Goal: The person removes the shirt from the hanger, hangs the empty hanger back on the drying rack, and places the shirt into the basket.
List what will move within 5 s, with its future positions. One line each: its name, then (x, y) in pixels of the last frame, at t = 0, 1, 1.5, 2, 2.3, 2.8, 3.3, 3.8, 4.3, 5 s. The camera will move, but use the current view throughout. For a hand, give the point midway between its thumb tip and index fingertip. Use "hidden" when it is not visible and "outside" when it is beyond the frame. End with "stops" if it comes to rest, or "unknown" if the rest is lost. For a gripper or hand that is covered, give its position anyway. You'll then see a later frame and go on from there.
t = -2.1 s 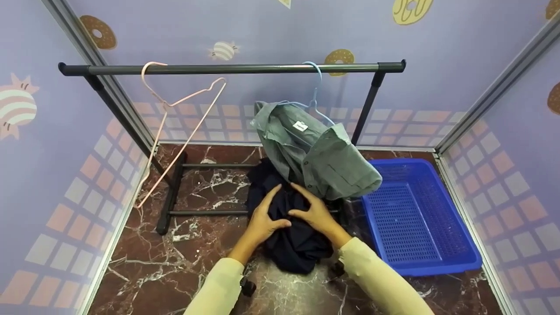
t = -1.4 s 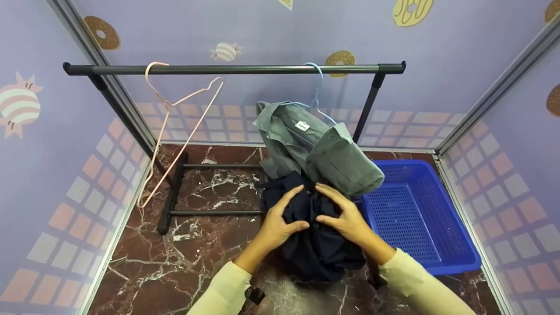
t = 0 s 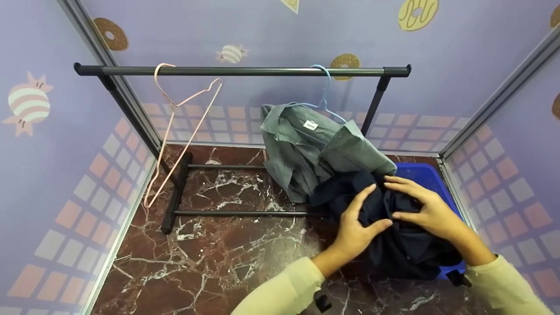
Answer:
dark navy shirt: (389, 224) (388, 227) (388, 234) (388, 234) (388, 235) (388, 232) (391, 231) (410, 222) (410, 214) (413, 215)
left hand: (379, 199) (387, 215) (357, 220) (325, 211) (314, 210) (298, 209) (292, 203) (285, 199) (279, 197) (278, 202)
right hand: (385, 197) (390, 195) (365, 216) (358, 217) (358, 215) (360, 208) (376, 201) (409, 183) (406, 187) (383, 198)

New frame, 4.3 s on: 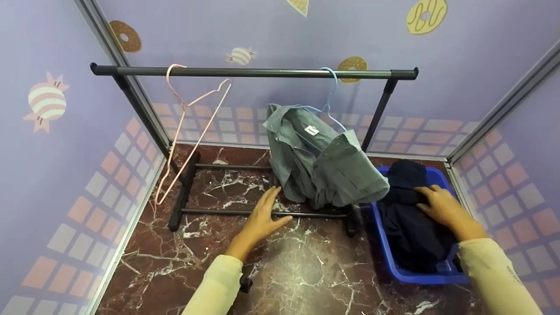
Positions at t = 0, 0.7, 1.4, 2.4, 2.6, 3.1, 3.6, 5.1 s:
right hand: (412, 191) (388, 201) (385, 201) (387, 187) (386, 192) (384, 195) (400, 186) (401, 214)

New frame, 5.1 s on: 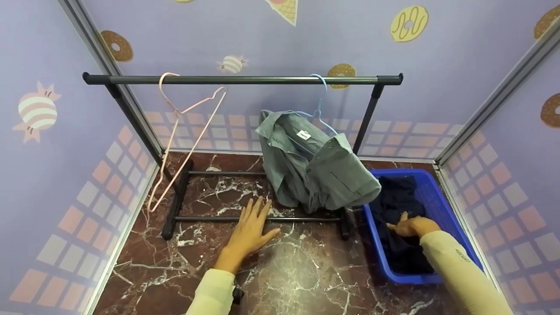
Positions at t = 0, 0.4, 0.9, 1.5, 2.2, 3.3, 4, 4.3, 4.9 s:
gray-green collared shirt: (314, 163) (314, 163) (314, 163) (314, 163) (314, 163) (310, 164) (311, 161) (313, 164) (312, 177)
light blue hanger: (318, 117) (318, 117) (318, 117) (318, 117) (318, 117) (316, 118) (323, 114) (328, 119) (331, 142)
right hand: (393, 216) (399, 208) (398, 192) (388, 174) (348, 153) (337, 143) (346, 139) (354, 144) (361, 163)

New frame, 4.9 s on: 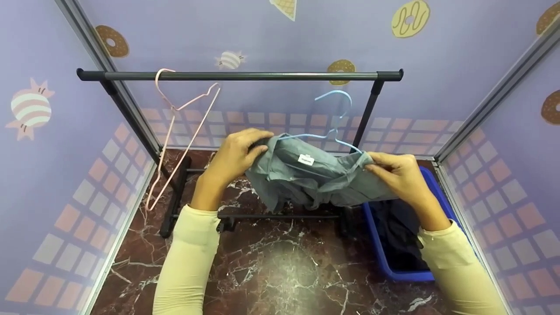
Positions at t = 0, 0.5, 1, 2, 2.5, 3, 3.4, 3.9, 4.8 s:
gray-green collared shirt: (312, 175) (312, 183) (313, 186) (305, 191) (302, 192) stops
light blue hanger: (331, 139) (329, 150) (329, 153) (322, 167) (320, 167) (315, 169) (315, 171) (306, 168) (294, 164)
left hand: (268, 137) (270, 151) (274, 154) (297, 161) (305, 160) (303, 164) (302, 165) (294, 162) (281, 158)
right hand: (360, 160) (359, 167) (358, 170) (350, 179) (347, 180) (344, 180) (346, 180) (355, 183) (370, 186)

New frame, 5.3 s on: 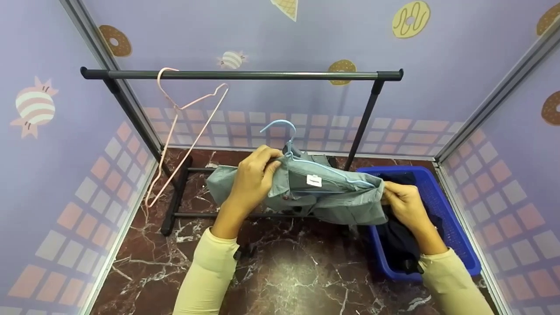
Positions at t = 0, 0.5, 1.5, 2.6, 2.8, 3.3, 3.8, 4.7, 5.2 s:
gray-green collared shirt: (299, 190) (297, 191) (296, 189) (297, 193) (297, 194) (296, 196) (296, 197) (298, 202) (298, 203)
light blue hanger: (291, 162) (292, 160) (284, 158) (288, 153) (290, 155) (295, 159) (296, 158) (305, 162) (307, 164)
left hand: (278, 156) (280, 155) (272, 152) (278, 147) (279, 147) (284, 150) (286, 150) (294, 151) (296, 151)
right hand: (372, 185) (368, 183) (373, 183) (361, 190) (356, 193) (352, 191) (377, 179) (350, 182) (350, 185)

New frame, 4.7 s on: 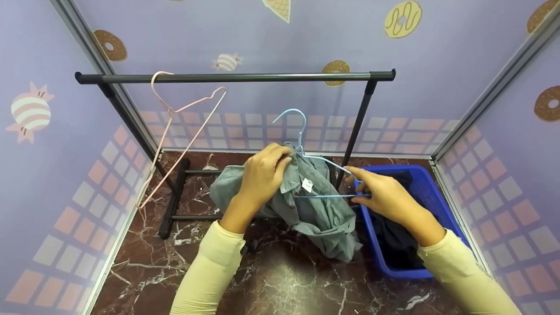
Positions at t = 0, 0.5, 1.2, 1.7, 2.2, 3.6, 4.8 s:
gray-green collared shirt: (293, 203) (293, 203) (292, 202) (284, 204) (281, 213) stops
light blue hanger: (300, 163) (302, 164) (310, 162) (326, 157) (333, 165) (342, 154) (332, 152)
left hand: (289, 152) (290, 152) (285, 150) (271, 156) (265, 169) (254, 164) (194, 77)
right hand: (346, 181) (346, 185) (361, 179) (376, 179) (385, 183) (385, 181) (374, 179)

